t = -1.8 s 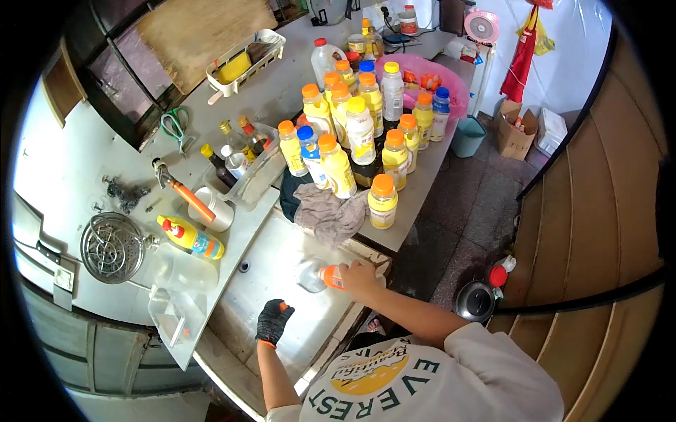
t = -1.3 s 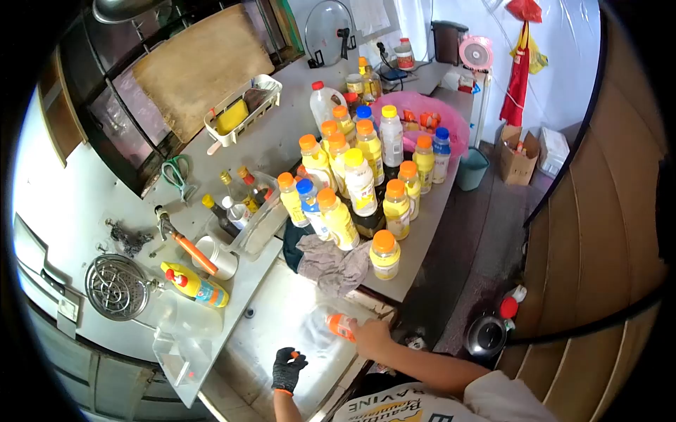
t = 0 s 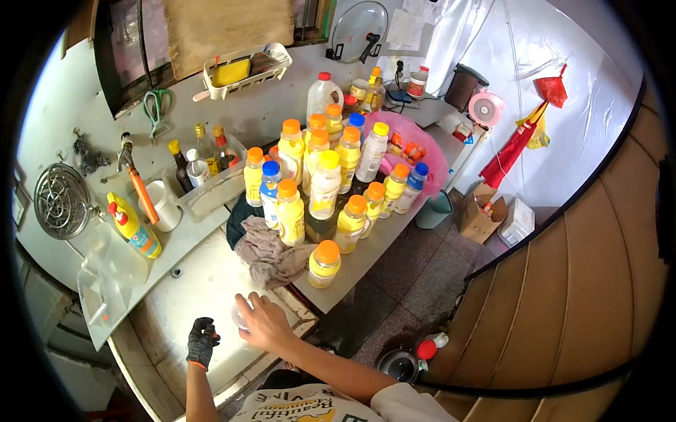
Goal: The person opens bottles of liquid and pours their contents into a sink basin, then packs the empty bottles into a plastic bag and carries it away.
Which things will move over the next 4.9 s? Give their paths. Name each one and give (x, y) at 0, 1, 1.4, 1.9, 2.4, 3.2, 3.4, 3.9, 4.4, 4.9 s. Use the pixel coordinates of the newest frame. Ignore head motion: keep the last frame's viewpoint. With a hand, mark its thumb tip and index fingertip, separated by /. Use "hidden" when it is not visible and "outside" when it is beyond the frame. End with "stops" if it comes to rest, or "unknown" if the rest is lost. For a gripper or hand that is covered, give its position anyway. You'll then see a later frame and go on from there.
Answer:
orange-labelled plastic bottle: (243, 315) (270, 310) (282, 313) (271, 316) (259, 313) (236, 307) (234, 311) (232, 314) (236, 319) (262, 313)
orange bottle cap: hidden (207, 323) (209, 315) (216, 318) (200, 312) (181, 278) (177, 279) (188, 284) (199, 287) (209, 290)
left hand: (211, 325)/(211, 322) (215, 330)/(210, 316) (202, 314)/(207, 305) (210, 312)/(215, 307) (200, 315)/(203, 302) (169, 264)/(181, 254) (167, 266)/(179, 255) (170, 263)/(180, 251) (184, 286)/(185, 265) (216, 310)/(212, 282)
right hand: (246, 328)/(242, 297) (286, 307)/(301, 297) (311, 314)/(300, 313) (300, 316)/(295, 304) (275, 337)/(282, 311) (245, 350)/(258, 328) (245, 355)/(257, 332) (239, 363)/(247, 340) (268, 323)/(244, 325) (287, 332)/(282, 312)

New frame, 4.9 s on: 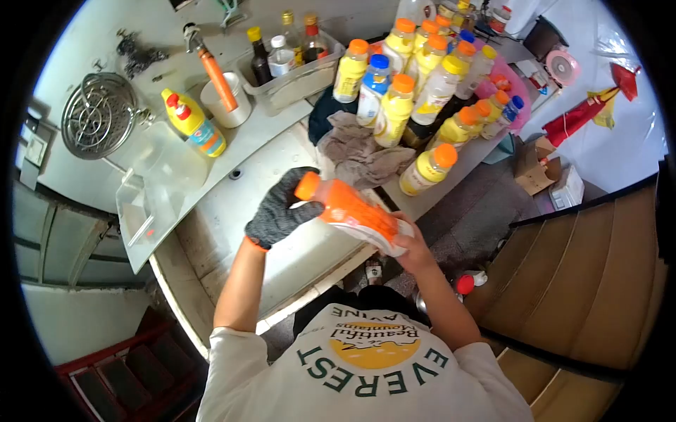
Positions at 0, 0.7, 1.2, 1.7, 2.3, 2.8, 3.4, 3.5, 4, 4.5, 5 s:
orange-labelled plastic bottle: (357, 216) (404, 221) (475, 64) (491, 79) (473, 82) (473, 82) hidden hidden hidden hidden hidden
orange bottle cap: (307, 186) (374, 194) (464, 90) (491, 58) hidden hidden hidden hidden hidden hidden hidden
orange-labelled plastic bottle: hidden hidden hidden hidden (492, 77) (496, 70) (539, 26) (534, 34) (337, 178) (399, 230) (355, 202)
orange bottle cap: hidden hidden hidden hidden hidden hidden (573, 32) (569, 34) (306, 156) (353, 206) hidden
left hand: (320, 208)/(314, 176) (389, 193)/(378, 183) (437, 8)/(416, 3) (487, 23)/(471, 10) (351, 183)/(341, 187) (357, 186)/(341, 191) (431, 95)/(409, 52) (480, 93)/(456, 31) (371, 184)/(331, 154) (424, 239)/(409, 204) (352, 165)/(338, 170)
right hand: (394, 238)/(386, 216) (427, 240)/(445, 211) (526, 85)/(528, 64) (507, 92)/(505, 77) (496, 70)/(494, 69) (499, 78)/(502, 70) (568, 33)/(565, 26) (555, 35)/(552, 23) (362, 234)/(361, 159) (420, 270)/(375, 243) (365, 232)/(360, 192)

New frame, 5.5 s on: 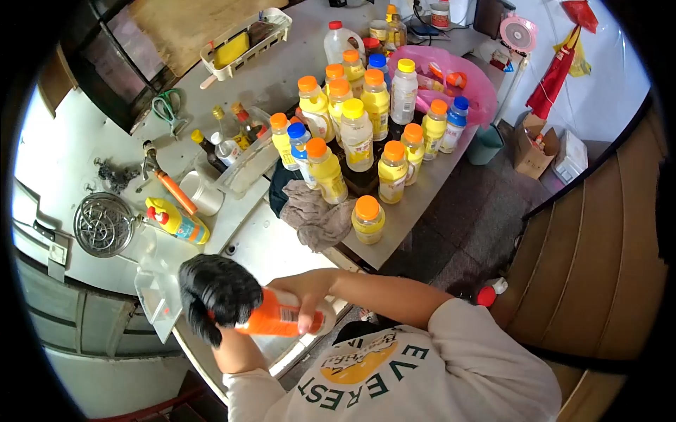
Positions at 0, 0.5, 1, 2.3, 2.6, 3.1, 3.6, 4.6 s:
orange-labelled plastic bottle: (277, 312) (269, 300) (271, 291) (235, 276) (220, 283) (243, 289) (252, 304) (230, 278)
left hand: (223, 340)/(224, 318) (238, 297)/(234, 298) (235, 272)/(242, 275) (213, 320)/(201, 308) (196, 320)/(198, 308) (222, 309)/(233, 302) (243, 308)/(261, 300) (227, 275)/(211, 272)
right hand: (306, 336)/(264, 323) (291, 322)/(262, 292) (289, 310)/(274, 279) (233, 222)/(254, 218) (207, 229)/(227, 236) (226, 257)/(241, 254) (231, 285)/(227, 272) (316, 289)/(312, 278)

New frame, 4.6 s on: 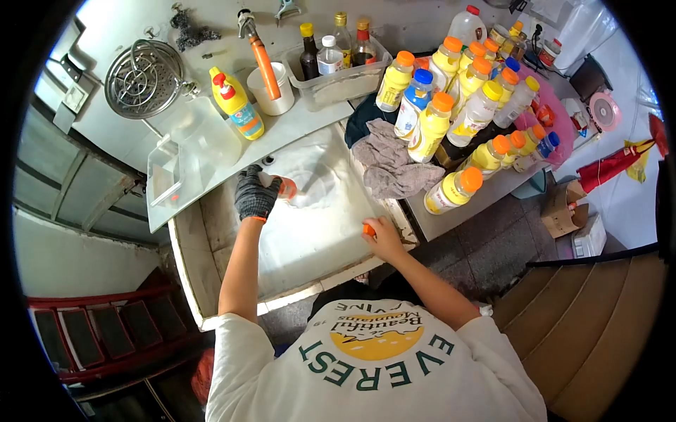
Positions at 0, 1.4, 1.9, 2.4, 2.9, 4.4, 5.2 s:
orange-labelled plastic bottle: (275, 187) (292, 155) (290, 172) (287, 199) (279, 223) (304, 213) (575, 121)
orange bottle cap: (369, 229) (363, 232) (368, 232) (368, 232) (355, 214) (345, 207) hidden
left hand: (276, 182)/(258, 171) (288, 145)/(276, 112) (292, 159)/(282, 127) (286, 186)/(270, 166) (248, 224)/(261, 227) (252, 211)/(253, 203) (422, 85)/(410, 59)
right hand: (364, 235)/(364, 223) (361, 238)/(366, 224) (363, 235)/(367, 225) (362, 237)/(367, 225) (351, 223)/(350, 207) (350, 190)/(349, 203) (592, 124)/(587, 115)

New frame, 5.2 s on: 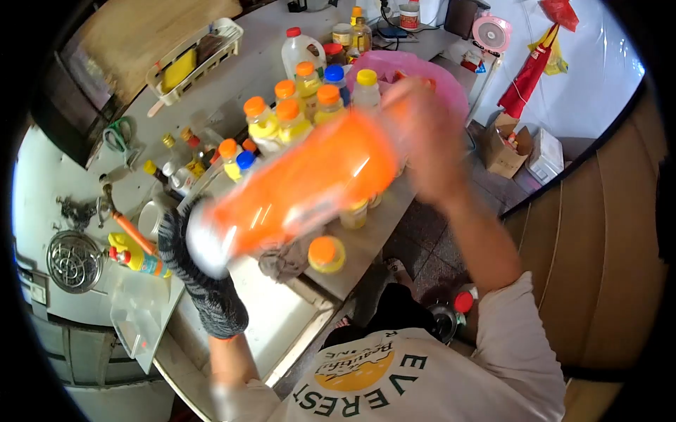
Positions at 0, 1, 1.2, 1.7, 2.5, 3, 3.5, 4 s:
orange-labelled plastic bottle: (301, 188) (403, 80) (403, 80) (403, 80) hidden hidden hidden hidden
orange-labelled plastic bottle: hidden (417, 74) (418, 75) (415, 64) (280, 214) (216, 337) (222, 388) (220, 342)
orange bottle cap: hidden (433, 84) (433, 85) (423, 88) (300, 144) (195, 315) hidden hidden
left hand: (170, 253)/(164, 219) (282, 334)/(278, 335) (287, 338)/(283, 339) (266, 338)/(259, 337) (293, 271)/(228, 221) (203, 363)/(174, 310) (205, 421)/(197, 400) (177, 336)/(177, 339)
right hand: (392, 120)/(385, 106) (422, 64)/(428, 63) (419, 71)/(420, 73) (414, 58)/(414, 61) (303, 171)/(291, 137) (250, 352)/(224, 314) (263, 403)/(214, 377) (245, 351)/(230, 322)

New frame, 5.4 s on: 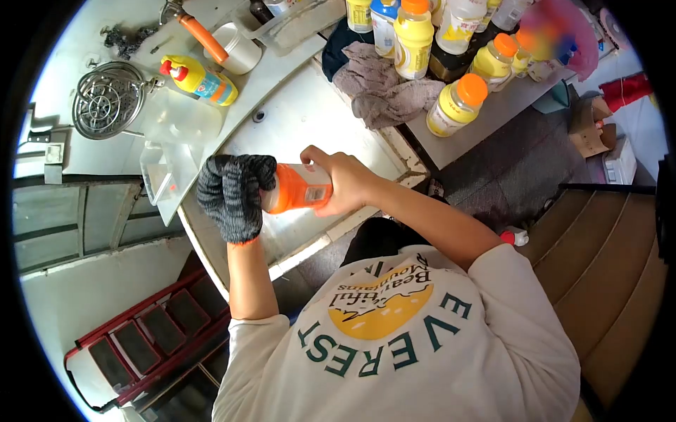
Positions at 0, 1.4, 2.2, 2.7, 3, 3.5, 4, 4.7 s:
orange-labelled plastic bottle: (296, 188) (236, 148) (253, 196) (260, 174) (251, 156) (248, 140) (252, 116) (247, 116)
orange bottle cap: hidden (270, 8) (207, 175) (357, 160) (370, 168) stops
left hand: (232, 166)/(241, 174) (220, 201)/(194, 199) (257, 196)/(270, 186) (242, 191)/(245, 196) (240, 162)/(226, 166) (242, 137)/(225, 128) (237, 106)/(217, 88) (235, 103)/(212, 84)
right hand: (321, 211)/(309, 167) (248, 56)/(279, 62) (204, 181)/(194, 163) (350, 170)/(353, 153) (363, 172)/(368, 157) (365, 172)/(373, 157) (368, 177)/(376, 160) (366, 178)/(376, 166)

